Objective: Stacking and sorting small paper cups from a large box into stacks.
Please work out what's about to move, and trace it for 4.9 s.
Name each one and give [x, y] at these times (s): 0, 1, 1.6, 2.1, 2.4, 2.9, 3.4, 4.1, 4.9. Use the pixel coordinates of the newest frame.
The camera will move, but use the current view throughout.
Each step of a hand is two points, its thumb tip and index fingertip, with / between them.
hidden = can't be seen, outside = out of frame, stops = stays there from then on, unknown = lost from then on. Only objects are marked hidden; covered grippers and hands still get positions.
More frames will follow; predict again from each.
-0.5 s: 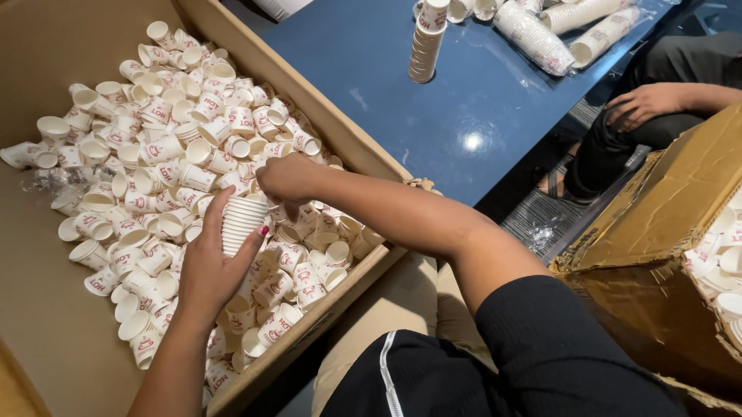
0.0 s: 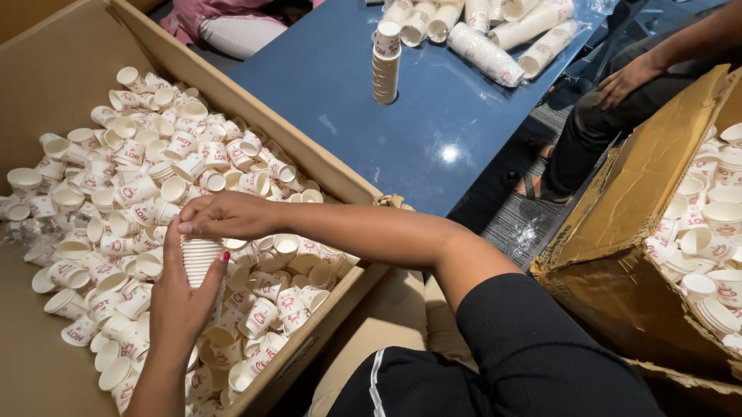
stack of nested white paper cups: [201, 262] [220, 256] [220, 258] [216, 257] [202, 257] [232, 256] [206, 250] [229, 250] [227, 251]
left hand: [220, 260]/[169, 217] [240, 259]/[203, 217] [238, 263]/[202, 218] [233, 261]/[194, 220] [223, 258]/[169, 216] [249, 262]/[211, 216] [231, 256]/[177, 217] [249, 254]/[211, 212] [244, 256]/[206, 213]
right hand: [189, 231]/[186, 239] [284, 245]/[284, 239] [271, 255]/[267, 241] [243, 240]/[231, 222] [193, 229]/[185, 231] [299, 262]/[287, 262] [197, 217]/[173, 208] [283, 227]/[279, 219] [303, 231]/[298, 221]

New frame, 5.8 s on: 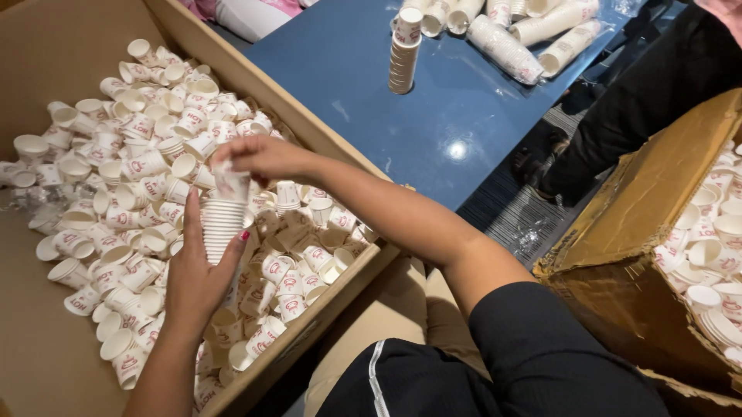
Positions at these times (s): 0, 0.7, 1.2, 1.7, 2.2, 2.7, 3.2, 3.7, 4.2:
left hand: [244, 236]/[195, 189] [250, 242]/[213, 191] [241, 234]/[191, 185] [252, 244]/[210, 191] [247, 238]/[205, 186] [241, 243]/[191, 188] [248, 243]/[202, 191] [244, 237]/[191, 187] [245, 246]/[207, 191]
right hand: [232, 171]/[214, 170] [307, 233]/[295, 221] [217, 175]/[224, 182] [278, 208]/[272, 197] [275, 196]/[241, 173] [212, 183]/[186, 184] [317, 215]/[298, 213] [234, 168]/[227, 131] [305, 234]/[306, 225]

